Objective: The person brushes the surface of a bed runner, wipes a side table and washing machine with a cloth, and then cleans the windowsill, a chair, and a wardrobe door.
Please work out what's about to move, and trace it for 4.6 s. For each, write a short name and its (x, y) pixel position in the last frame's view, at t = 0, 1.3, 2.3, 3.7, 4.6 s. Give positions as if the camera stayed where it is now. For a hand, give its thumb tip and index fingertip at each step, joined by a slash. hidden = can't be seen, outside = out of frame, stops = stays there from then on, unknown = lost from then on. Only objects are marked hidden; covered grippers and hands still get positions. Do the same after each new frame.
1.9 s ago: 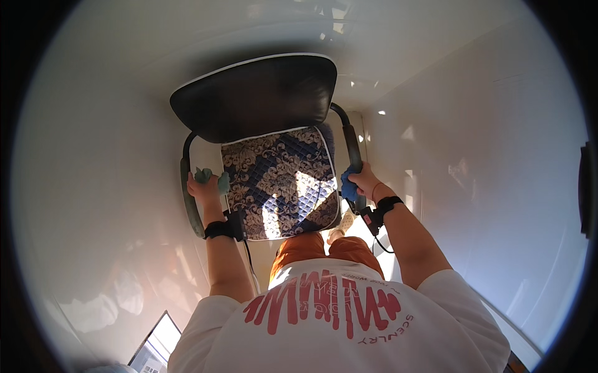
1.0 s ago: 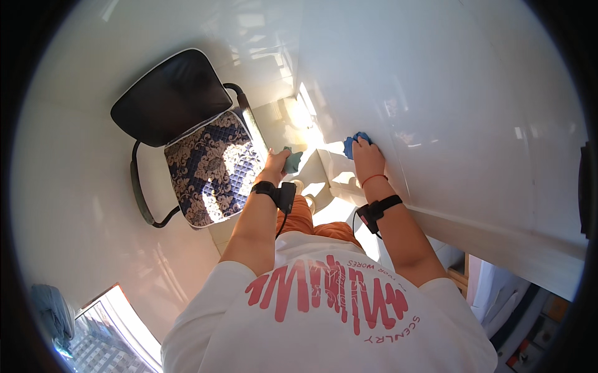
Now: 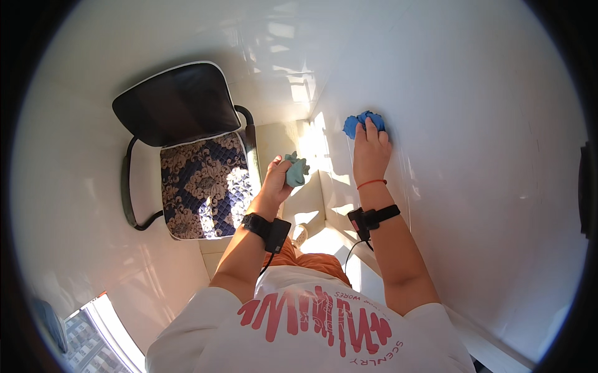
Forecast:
green cloth: (296, 171) (307, 196) (311, 224) (326, 282) (295, 268)
blue cloth: (363, 124) (336, 170) (344, 208) (379, 285) (332, 231)
left hand: (296, 165)/(293, 156) (303, 201)/(301, 194) (307, 223)/(307, 217) (324, 279)/(330, 271) (293, 269)/(294, 264)
right hand: (367, 138)/(368, 129) (335, 185)/(334, 184) (336, 217)/(337, 218) (374, 296)/(377, 291) (333, 238)/(334, 234)

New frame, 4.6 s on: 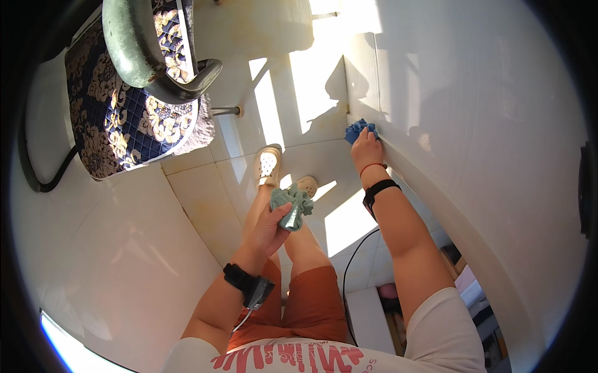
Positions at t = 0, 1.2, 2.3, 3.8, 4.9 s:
green cloth: (292, 205) (343, 290) (436, 257) (400, 231) (518, 244)
blue cloth: (360, 131) (475, 271) (498, 201) (467, 194) (558, 217)
left hand: (287, 208)/(290, 197) (346, 299)/(353, 270) (440, 258)/(440, 243) (408, 226)/(404, 216) (531, 232)/(529, 222)
right hand: (361, 143)/(362, 135) (473, 273)/(486, 251) (486, 217)/(494, 202) (465, 204)/(467, 184) (551, 224)/(556, 211)

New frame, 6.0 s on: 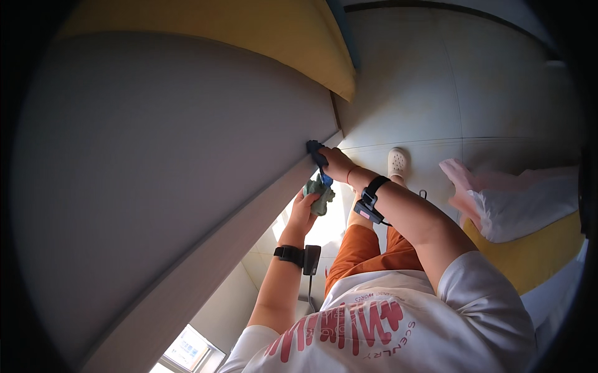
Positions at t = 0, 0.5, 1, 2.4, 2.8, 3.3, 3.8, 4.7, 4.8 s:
green cloth: (319, 196) (324, 197) (325, 202) (372, 5) outside outside (412, 12) (368, 41) (371, 33)
blue cloth: (319, 159) (333, 156) (334, 141) (443, 58) (453, 35) (464, 63) (477, 49) (485, 110) (485, 94)
left hand: (318, 193)/(321, 182) (322, 204)/(321, 192) (321, 209)/(320, 197) outside outside outside (412, 7)/(411, 7) (365, 34)/(363, 34) (369, 30)/(366, 30)
right hand: (329, 160)/(325, 152) (336, 155)/(334, 149) (333, 151)/(332, 147) (462, 71)/(448, 52) (469, 51)/(455, 37) (475, 71)/(466, 63) (485, 59)/(477, 47) (494, 119)/(488, 101) (497, 109)/(489, 92)

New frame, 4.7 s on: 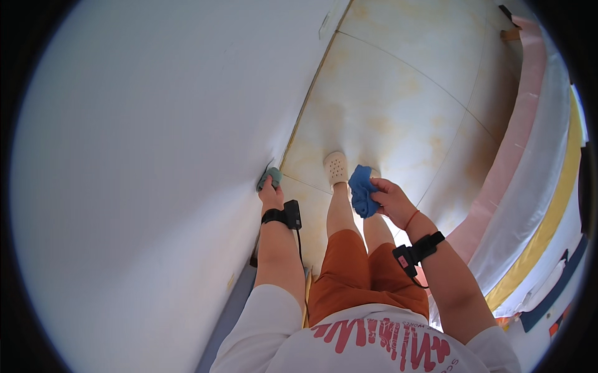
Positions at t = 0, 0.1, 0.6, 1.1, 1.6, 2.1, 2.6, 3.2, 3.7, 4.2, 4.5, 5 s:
green cloth: (270, 177) (268, 171) (307, 139) (290, 152) (264, 177) (265, 178) (271, 147) (301, 117) (331, 33) outside outside outside
blue cloth: (363, 191) (355, 183) (354, 126) (347, 144) (333, 143) (358, 25) (407, 24) (399, 26) outside outside outside outside
left hand: (265, 174)/(263, 174) (265, 171)/(263, 170) (301, 140)/(304, 134) (289, 150)/(288, 148) (261, 181)/(260, 180) (262, 184)/(261, 180) (266, 151)/(267, 148) (299, 121)/(298, 117) (328, 36)/(322, 30) outside outside outside
right hand: (371, 192)/(362, 179) (368, 187)/(358, 174) (368, 133)/(355, 117) (359, 147)/(346, 132) (351, 147)/(335, 132) (371, 23)/outside (431, 24)/(430, 2) (418, 30)/(409, 12) outside outside outside outside

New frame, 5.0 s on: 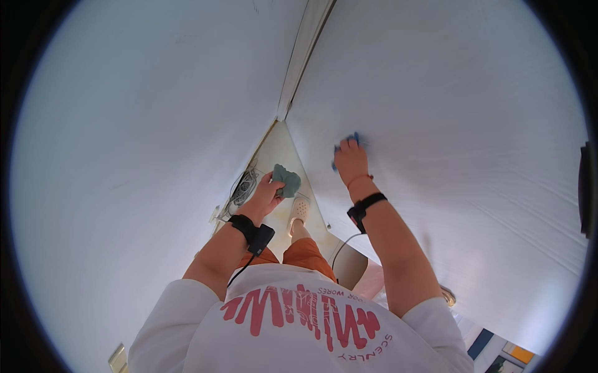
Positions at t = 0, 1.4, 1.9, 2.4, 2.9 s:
green cloth: (286, 181) (287, 204) (303, 190) (329, 193) (351, 211)
blue cloth: (348, 145) (332, 161) (389, 198) (437, 202) (449, 201)
white door with metal handle: (435, 154) (396, 169) (426, 163) (432, 128) (428, 145)
left hand: (284, 185)/(283, 172) (284, 207)/(282, 199) (298, 194)/(300, 185) (326, 196)/(330, 185) (350, 216)/(349, 204)
right hand: (345, 150)/(345, 145) (334, 177)/(334, 176) (381, 206)/(382, 205) (436, 214)/(439, 210) (457, 211)/(461, 203)

